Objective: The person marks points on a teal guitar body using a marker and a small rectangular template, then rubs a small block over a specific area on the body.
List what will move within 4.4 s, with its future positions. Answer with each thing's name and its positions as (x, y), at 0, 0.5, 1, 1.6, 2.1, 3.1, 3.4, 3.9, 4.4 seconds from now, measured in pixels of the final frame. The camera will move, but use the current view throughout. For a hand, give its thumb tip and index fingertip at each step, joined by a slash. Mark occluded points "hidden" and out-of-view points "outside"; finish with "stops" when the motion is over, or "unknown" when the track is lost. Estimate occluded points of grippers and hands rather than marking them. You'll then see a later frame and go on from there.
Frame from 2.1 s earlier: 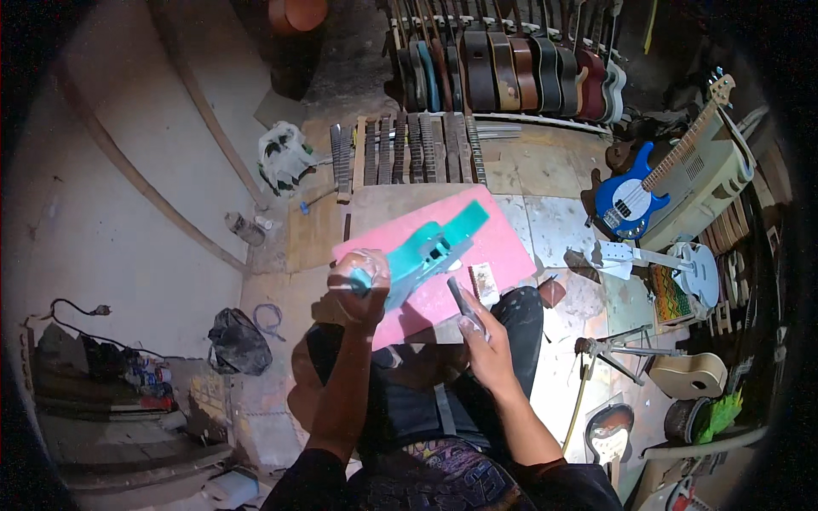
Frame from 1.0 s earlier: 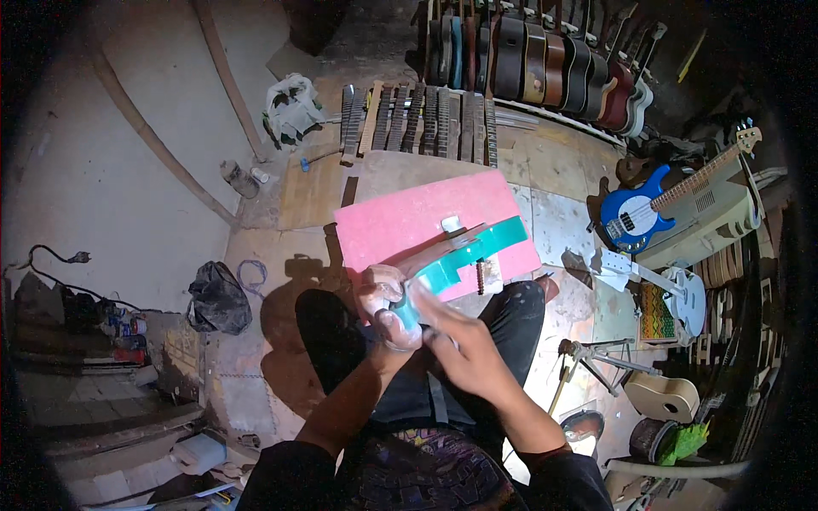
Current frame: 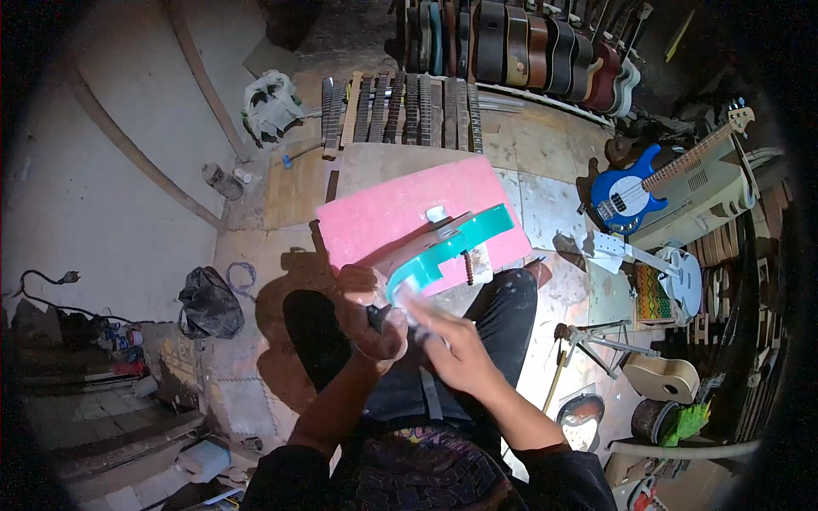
teal guitar body: (433, 254) (433, 241) (439, 236) (439, 239) (435, 240) (438, 248) (437, 244) (438, 243) (430, 242)
small sandpaper block: (405, 295) (412, 265) (409, 256) (407, 259) (407, 279) (418, 262) (416, 263) (413, 274) (407, 284)
left hand: (389, 312)/(376, 297) (383, 281)/(377, 260) (394, 287)/(384, 274) (396, 285)/(384, 273) (388, 295)/(376, 279) (420, 299)/(396, 290) (418, 296)/(397, 276) (398, 291)/(382, 265) (382, 283)/(374, 276)
right hand: (430, 338)/(403, 295) (428, 312)/(409, 264) (428, 301)/(409, 253) (428, 300)/(408, 253) (428, 315)/(408, 268) (432, 304)/(416, 259) (430, 307)/(415, 259) (427, 313)/(415, 265) (419, 322)/(406, 278)

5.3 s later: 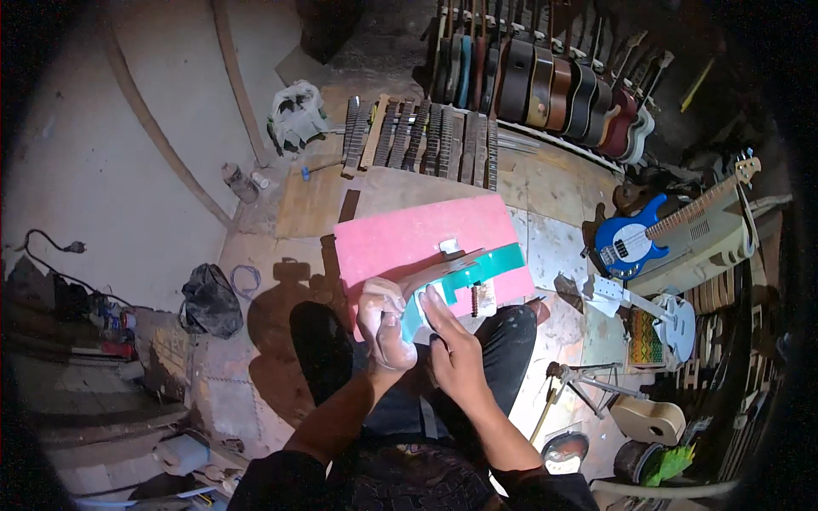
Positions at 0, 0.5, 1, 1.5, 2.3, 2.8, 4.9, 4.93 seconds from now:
small sandpaper block: (428, 303) (430, 308) (425, 328) (422, 317) (431, 299) (428, 302) (413, 308) (412, 305)
left hand: (395, 318)/(390, 306) (420, 321)/(402, 316) (407, 320)/(399, 312) (407, 323)/(401, 311) (399, 315)/(396, 310) stops
right hand: (438, 344)/(420, 302) (444, 341)/(426, 303) (436, 363)/(416, 325) (436, 358)/(414, 316) (443, 339)/(424, 296) (443, 334)/(423, 297) (432, 353)/(408, 309) (432, 356)/(408, 312)

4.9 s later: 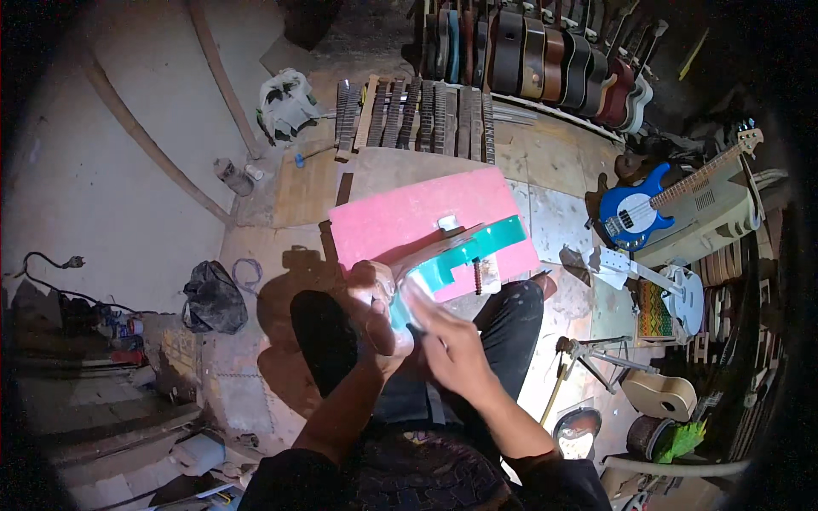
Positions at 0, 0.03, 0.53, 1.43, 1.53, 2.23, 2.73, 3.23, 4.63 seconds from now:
teal guitar body: (446, 261) (446, 259) (451, 253) (456, 240) (446, 238) (451, 242) (452, 239) (454, 243) (444, 247)
small sandpaper block: (412, 290) (410, 286) (427, 274) (425, 250) (425, 264) (430, 275) (422, 255) (426, 267) (407, 290)
left hand: (397, 303)/(385, 292) (397, 303)/(385, 291) (406, 290)/(386, 280) (404, 282)/(381, 266) (400, 281)/(381, 267) (406, 287)/(387, 268) (400, 283)/(389, 269) (411, 287)/(388, 274) (393, 288)/(383, 266)
right hand: (434, 336)/(406, 291) (435, 339)/(405, 294) (437, 325)/(418, 283) (441, 305)/(428, 253) (438, 310)/(426, 259) (437, 312)/(427, 263) (437, 306)/(424, 256) (441, 310)/(425, 264) (429, 323)/(408, 276)

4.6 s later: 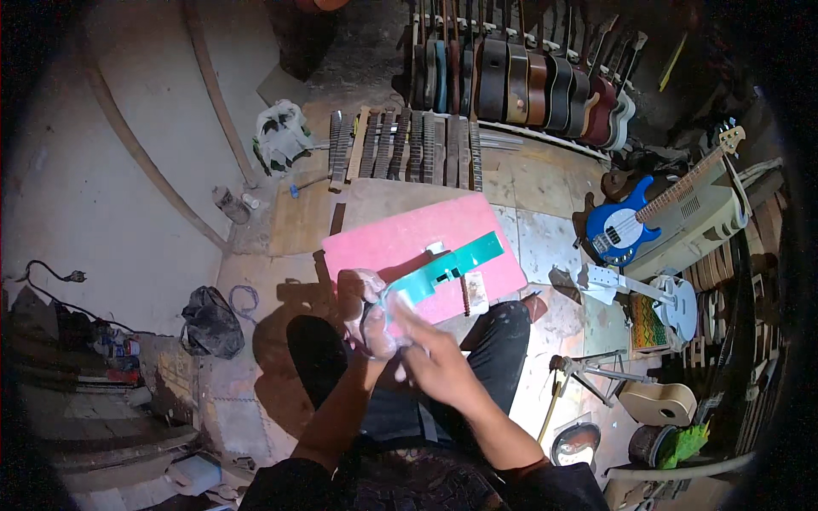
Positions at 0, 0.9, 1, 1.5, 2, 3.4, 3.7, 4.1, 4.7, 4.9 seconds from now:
teal guitar body: (432, 272) (432, 281) (434, 282) (433, 287) (435, 287) (436, 278) (416, 253) (407, 247) (413, 253) (416, 257)
small sandpaper block: (397, 310) (402, 316) (417, 310) (409, 326) (416, 310) (445, 326) (457, 351) (451, 357) (453, 354) (443, 324)
left hand: (385, 310)/(375, 290) (390, 322)/(383, 313) (391, 325)/(384, 315) (397, 331)/(390, 320) (400, 332)/(390, 319) (407, 315)/(387, 298) (392, 269)/(378, 258) (371, 241)/(356, 237) (348, 222)/(369, 235) (353, 244)/(372, 241)
right hand: (418, 341)/(398, 298) (425, 350)/(402, 309) (430, 344)/(408, 305) (428, 352)/(406, 311) (436, 348)/(416, 307) (452, 338)/(453, 277) (473, 364)/(470, 320) (462, 373)/(455, 341) (456, 369)/(445, 338) (448, 350)/(435, 311)

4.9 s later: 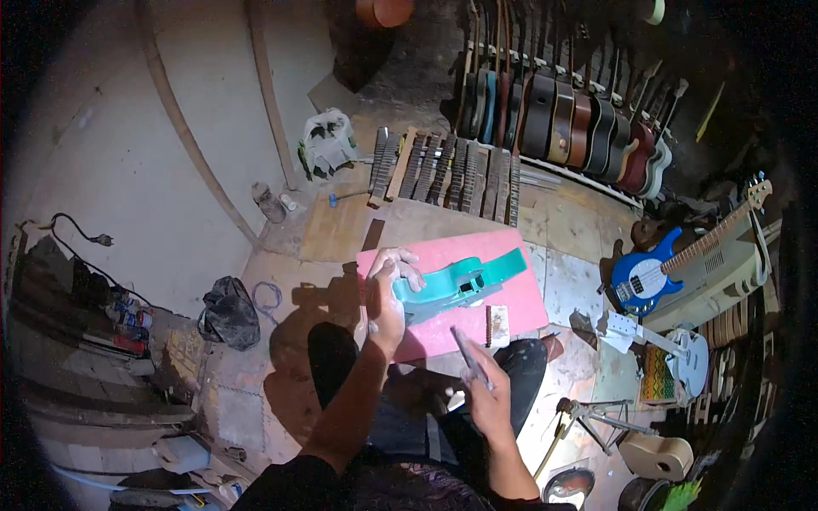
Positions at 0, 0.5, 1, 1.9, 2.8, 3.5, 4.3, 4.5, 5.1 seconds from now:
teal guitar body: (450, 284) (460, 304) (460, 302) (459, 302) (463, 304) stops
small sandpaper block: (465, 351) (436, 326) (432, 332) (435, 319) (436, 334) (442, 338) (455, 318) (453, 330) (453, 332)
left hand: (391, 262)/(409, 262) (405, 309)/(417, 292) (409, 310)/(419, 299) (411, 338)/(423, 298) (418, 328)/(410, 303) (425, 339)/(422, 318) (428, 337)/(429, 322) (421, 331)/(423, 320) (422, 328)/(422, 315)
right hand: (466, 376)/(460, 337) (435, 358)/(432, 316) (438, 368)/(424, 330) (445, 371)/(421, 334) (449, 366)/(435, 332) (454, 371)/(442, 335) (459, 356)/(454, 320) stops

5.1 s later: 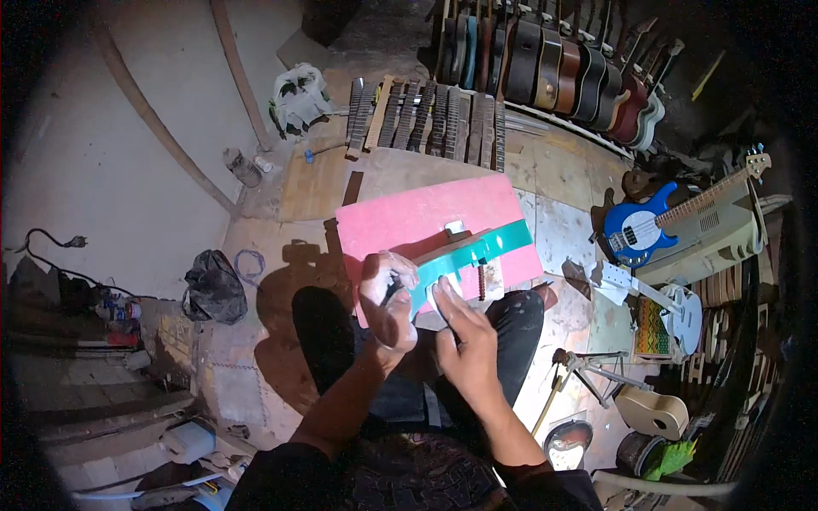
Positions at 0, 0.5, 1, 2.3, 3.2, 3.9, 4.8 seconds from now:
teal guitar body: (456, 258) (446, 267) (441, 267) (449, 271) (457, 263) (462, 260) (460, 267)
small sandpaper block: (444, 290) (435, 297) (444, 291) (438, 325) (448, 299) (447, 286) (424, 305)
left hand: (408, 290)/(408, 273) (419, 317)/(414, 286) (415, 322)/(420, 292) (428, 323)/(419, 286) (420, 308)/(419, 303) (422, 305)/(417, 302) (404, 320)/(388, 265)
right hand: (449, 321)/(440, 280) (450, 344)/(430, 301) (456, 342)/(438, 299) (451, 355)/(434, 311) (459, 329)/(449, 289) (456, 326)/(446, 285) (440, 346)/(424, 297)

